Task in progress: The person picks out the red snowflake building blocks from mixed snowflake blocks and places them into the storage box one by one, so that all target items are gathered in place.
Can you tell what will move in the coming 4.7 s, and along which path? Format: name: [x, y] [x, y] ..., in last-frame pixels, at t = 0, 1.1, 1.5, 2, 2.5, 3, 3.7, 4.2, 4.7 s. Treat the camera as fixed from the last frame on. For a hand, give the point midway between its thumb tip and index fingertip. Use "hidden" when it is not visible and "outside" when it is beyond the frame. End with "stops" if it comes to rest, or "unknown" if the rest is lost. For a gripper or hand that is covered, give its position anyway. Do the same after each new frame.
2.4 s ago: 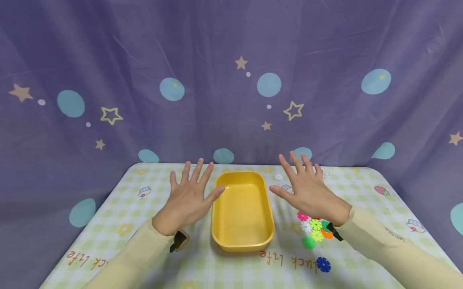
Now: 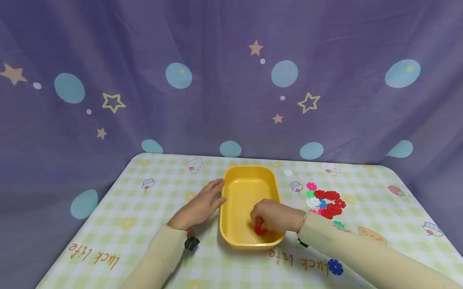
red snowflake block: hidden [334, 197] [337, 202] [314, 197] [273, 202] [260, 215] stops
right hand: [254, 226] [319, 201] [324, 208] [308, 199] [268, 203] [255, 214] [300, 186] [311, 193] [312, 191]

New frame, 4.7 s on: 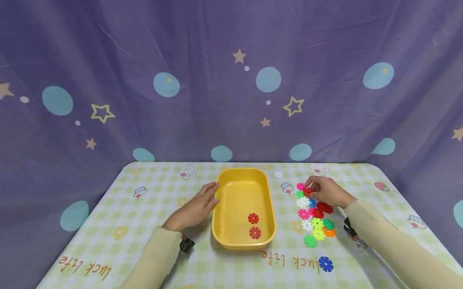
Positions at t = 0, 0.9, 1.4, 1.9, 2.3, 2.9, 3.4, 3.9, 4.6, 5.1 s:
red snowflake block: [308, 191] [256, 200] [250, 205] stops
red snowflake block: hidden [322, 194] [322, 194] [322, 194] [321, 194] [321, 193] [307, 187] [262, 192] [248, 194] [251, 197]
right hand: [301, 192] [252, 199] [246, 202] [247, 194] [298, 183] [311, 196] [299, 189] [254, 193] [242, 194] [243, 186]

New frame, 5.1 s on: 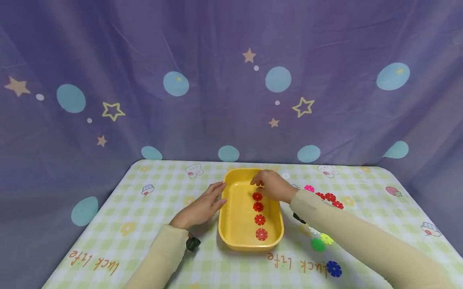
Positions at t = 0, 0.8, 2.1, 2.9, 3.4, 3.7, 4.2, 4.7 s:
red snowflake block: [320, 196] [320, 194] [255, 188] stops
red snowflake block: [330, 209] [330, 209] [330, 209] [330, 209] [330, 209] [331, 209] [332, 205] [296, 196]
right hand: [250, 187] [312, 196] [249, 184] [266, 177] [329, 206] [327, 209] [325, 209] [291, 199]

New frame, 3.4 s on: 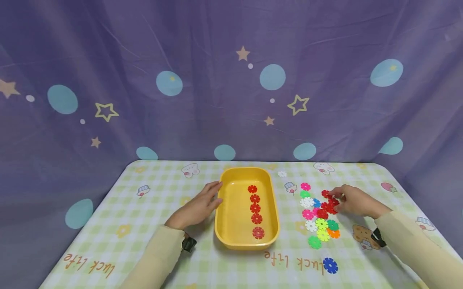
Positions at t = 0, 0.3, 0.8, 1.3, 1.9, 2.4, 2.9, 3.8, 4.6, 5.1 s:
red snowflake block: [326, 206] [327, 206] [328, 202] [293, 193] [237, 233] stops
red snowflake block: [326, 194] [326, 194] [326, 194] [326, 194] [326, 194] [326, 194] [326, 194] [328, 196] [240, 219] [237, 222]
right hand: [326, 204] [323, 207] [322, 206] [287, 197] [230, 233] [241, 214] [321, 197] [322, 198] [235, 218] [231, 216]

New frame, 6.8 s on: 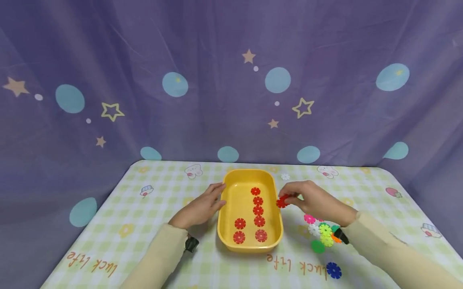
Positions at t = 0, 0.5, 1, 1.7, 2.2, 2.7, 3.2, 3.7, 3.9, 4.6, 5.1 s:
red snowflake block: [281, 203] [242, 210] [241, 210] [310, 206] [311, 206] [310, 204] [250, 203] [242, 208] stops
red snowflake block: [284, 201] [243, 208] [242, 208] [310, 207] stops
right hand: [277, 203] [236, 208] [235, 207] [304, 204] [303, 208] [302, 204] [244, 203] [235, 209] [234, 212] [297, 200] [300, 210]

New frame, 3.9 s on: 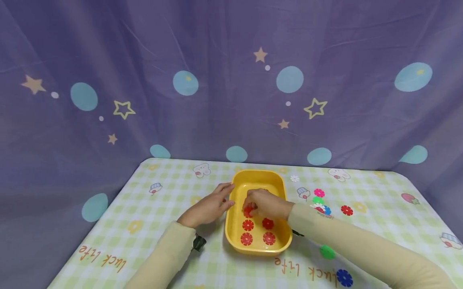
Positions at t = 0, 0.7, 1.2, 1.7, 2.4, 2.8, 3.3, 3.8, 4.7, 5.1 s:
red snowflake block: [320, 210] [320, 210] [319, 211] [313, 201] [249, 199] stops
right hand: [242, 213] [307, 203] [310, 213] [303, 203] [243, 198] [242, 201] [255, 183] [340, 208] stops

